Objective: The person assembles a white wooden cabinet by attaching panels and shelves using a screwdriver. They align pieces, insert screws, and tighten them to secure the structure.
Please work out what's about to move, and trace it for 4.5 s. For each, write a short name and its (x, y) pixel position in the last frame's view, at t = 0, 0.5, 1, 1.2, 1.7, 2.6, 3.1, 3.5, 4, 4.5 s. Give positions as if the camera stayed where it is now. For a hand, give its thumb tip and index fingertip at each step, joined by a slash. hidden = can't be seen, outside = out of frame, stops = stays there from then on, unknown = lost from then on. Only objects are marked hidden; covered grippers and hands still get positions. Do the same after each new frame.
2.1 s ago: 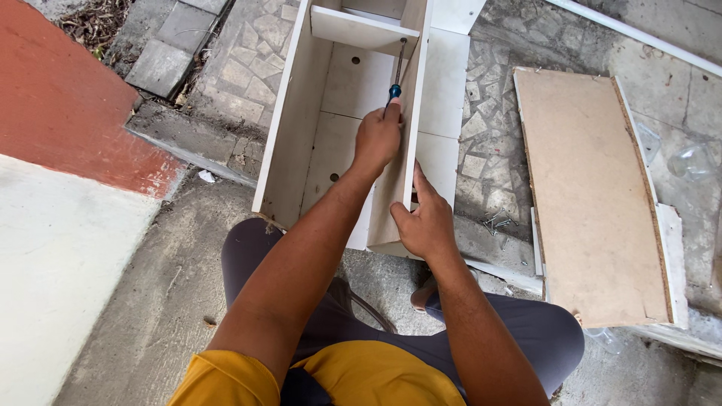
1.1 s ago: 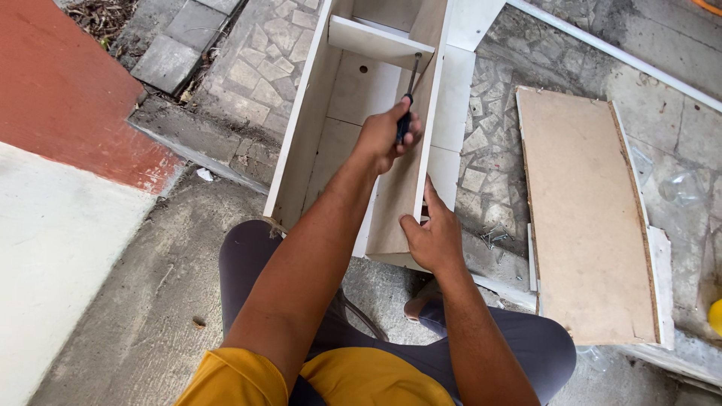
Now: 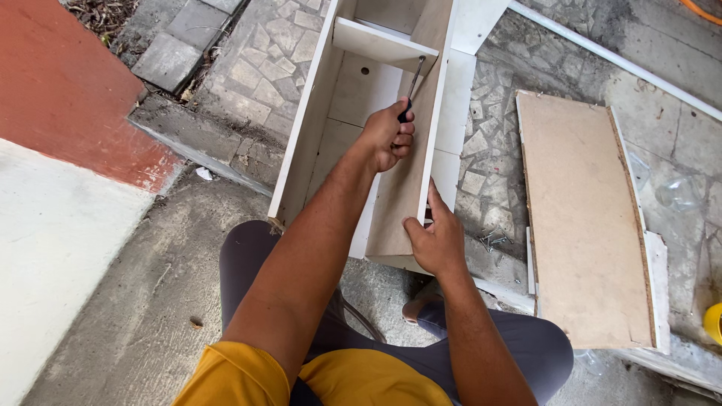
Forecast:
blue-handled screwdriver: (408, 99) (392, 122) (297, 80) (298, 83) (279, 90) (281, 87) (279, 84) (282, 84) (284, 91) (221, 161)
white wooden cabinet: (376, 129) (378, 139) (367, 132) (368, 135) (373, 142) (371, 138) (368, 136) (367, 135) (366, 145) (375, 164)
left hand: (402, 101)/(404, 119) (385, 138)/(371, 143) (312, 118)/(290, 106) (304, 118)/(280, 100) (295, 118)/(273, 113) (298, 114)/(276, 109) (297, 112)/(277, 108) (301, 111)/(282, 111) (305, 106)/(288, 111) (227, 168)/(244, 176)
right hand: (409, 220)/(431, 178) (405, 225)/(427, 187) (418, 133)/(424, 132) (432, 139)/(433, 139) (440, 142)/(439, 142) (446, 140)/(444, 139) (446, 138)/(444, 138) (446, 138)/(445, 137) (462, 143)/(454, 143) (401, 310)/(402, 308)

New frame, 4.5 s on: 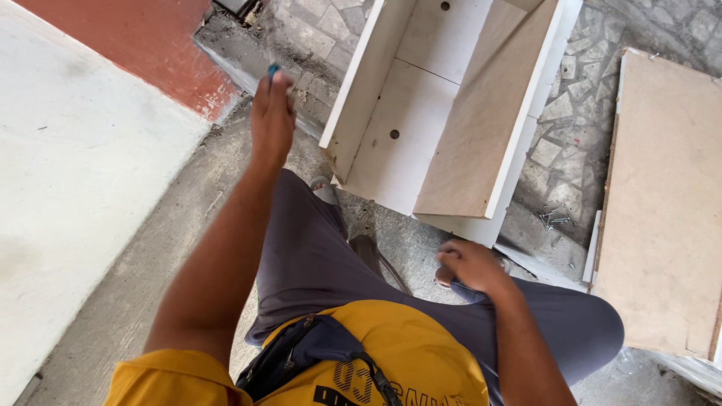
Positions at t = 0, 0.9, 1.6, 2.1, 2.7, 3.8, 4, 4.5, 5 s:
blue-handled screwdriver: (274, 71) (334, 268) (401, 190) (394, 195) (378, 187) (417, 120) (392, 154) (385, 150) (386, 136)
white wooden cabinet: (442, 86) (442, 86) (448, 100) (445, 94) (450, 95) (451, 93) (454, 92) (451, 95) (454, 88)
left hand: (280, 79)/(296, 93) (333, 272)/(321, 259) (359, 162)/(353, 150) (358, 156)/(354, 143) (359, 156)/(354, 147) (361, 159)/(355, 155) (362, 161)/(358, 147) stops
right hand: (441, 255)/(441, 255) (353, 272)/(351, 257) (391, 219)/(390, 224) (382, 216)/(382, 225) (380, 212)/(383, 219) (396, 160)/(392, 171) (383, 172)/(387, 182) (382, 167)/(387, 180) (385, 167)/(388, 180)

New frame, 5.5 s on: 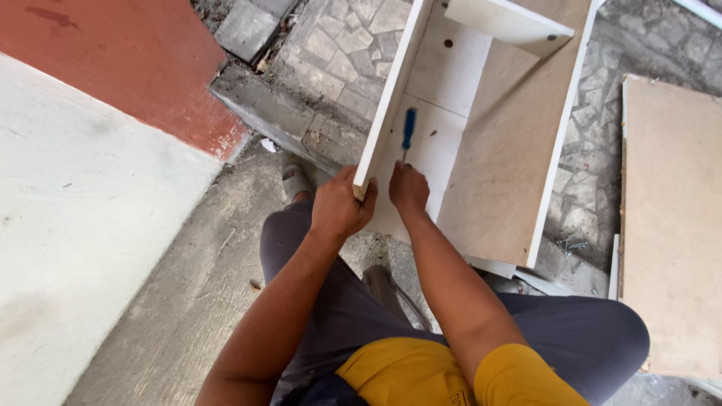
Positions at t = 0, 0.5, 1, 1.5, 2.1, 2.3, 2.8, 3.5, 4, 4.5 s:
blue-handled screwdriver: (407, 134) (396, 148) (404, 122) (411, 116) (456, 74) (446, 79) (423, 91) (389, 169) (430, 279) (471, 263)
white wooden cabinet: (463, 117) (462, 115) (470, 108) (467, 107) (465, 105) (466, 106) (463, 109) (462, 105) (477, 121) (486, 121)
left hand: (375, 184)/(369, 175) (375, 185)/(368, 163) (375, 184)/(367, 161) (374, 186)/(367, 162) (375, 190)/(369, 163) (376, 192)/(368, 160) (374, 190)/(366, 163) (370, 187)/(366, 174) (374, 199)/(354, 197) (357, 187)/(336, 171)
right hand: (398, 165)/(397, 180) (393, 166)/(397, 183) (401, 136)/(401, 153) (402, 135)/(404, 149) (409, 119)/(409, 131) (404, 133)/(407, 145) (409, 122)/(404, 140) (387, 198)/(388, 214) (449, 302)/(460, 312) (480, 289)/(487, 303)

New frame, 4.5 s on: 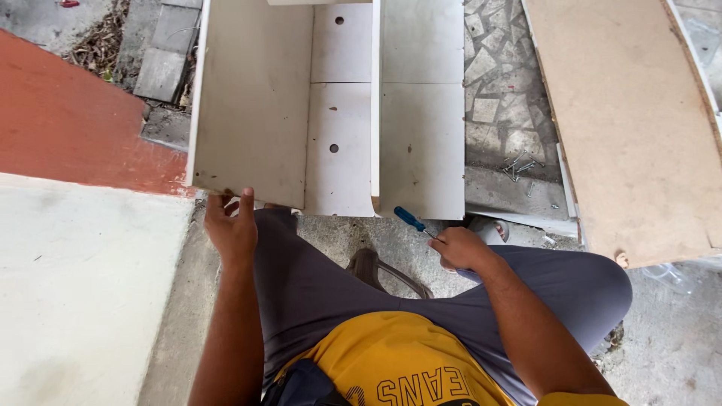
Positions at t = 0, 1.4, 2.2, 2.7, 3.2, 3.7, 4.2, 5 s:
blue-handled screwdriver: (415, 223) (432, 197) (458, 158) (453, 169) (473, 159) (465, 170) (450, 177) (434, 168)
white wooden cabinet: (344, 92) (341, 104) (336, 107) (325, 112) (345, 116) (364, 104) (398, 90) (374, 101)
left hand: (252, 188)/(234, 181) (235, 179)/(241, 185) (263, 184)/(262, 194) (253, 207)/(250, 199) (211, 199)/(219, 184) (229, 135)/(188, 110) (294, 162)/(255, 123) (393, 197)/(379, 204)
right hand: (429, 244)/(443, 255) (437, 222)/(447, 238) (452, 192)/(452, 211) (451, 195)/(448, 205) (468, 188)/(465, 199) (464, 193)/(462, 206) (450, 200)/(448, 212) (438, 209)/(432, 217)

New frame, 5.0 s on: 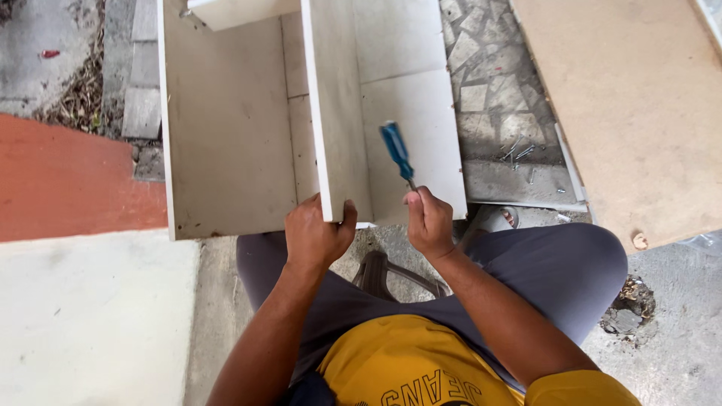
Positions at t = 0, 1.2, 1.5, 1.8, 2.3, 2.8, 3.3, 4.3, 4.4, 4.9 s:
blue-handled screwdriver: (400, 158) (384, 186) (414, 165) (373, 151) (380, 134) (381, 115) (396, 115) (401, 114) (393, 152) (413, 98)
right hand: (411, 201)/(409, 209) (389, 207)/(397, 219) (385, 190)/(392, 200) (382, 194)/(389, 204) (390, 175)/(393, 184) (388, 163)/(391, 175) (394, 162)/(396, 173) (396, 162)/(398, 180) (392, 192)/(402, 207) (387, 143)/(390, 156)

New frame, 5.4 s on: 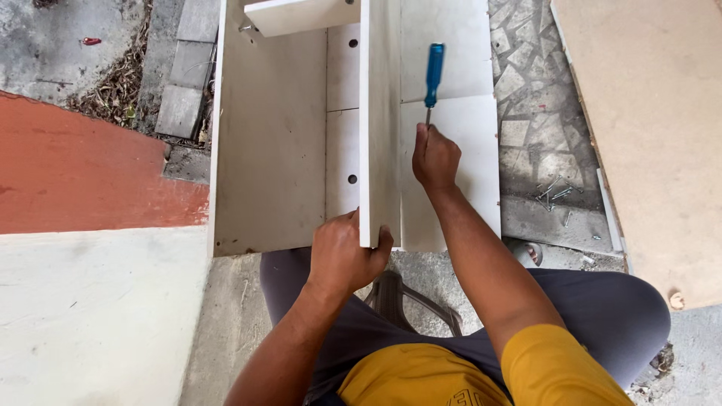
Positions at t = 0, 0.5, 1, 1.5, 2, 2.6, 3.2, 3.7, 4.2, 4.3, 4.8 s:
blue-handled screwdriver: (432, 86) (416, 105) (473, 106) (427, 85) (441, 81) (450, 80) (444, 104) (486, 92) outside outside (429, 69)
white wooden cabinet: (358, 118) (353, 112) (345, 114) (352, 124) (356, 119) (367, 118) (372, 122) (366, 123) (323, 65) (310, 36) outside
left hand: (383, 225)/(375, 225) (391, 230)/(381, 222) (415, 248)/(394, 219) (363, 247)/(345, 206) (244, 166)/(226, 175) (278, 166)/(260, 156) (292, 167)/(262, 163) (291, 171)/(259, 168) (254, 162)/(232, 149) (239, 141)/(223, 120) (229, 95)/(222, 77)
right hand: (420, 131)/(420, 147) (415, 134)/(421, 157) (458, 154)/(455, 147) (401, 137)/(426, 128) (415, 132)/(432, 106) (423, 124)/(434, 103) (416, 141)/(424, 124) (467, 135)/(459, 130) outside outside (405, 90)/(418, 74)

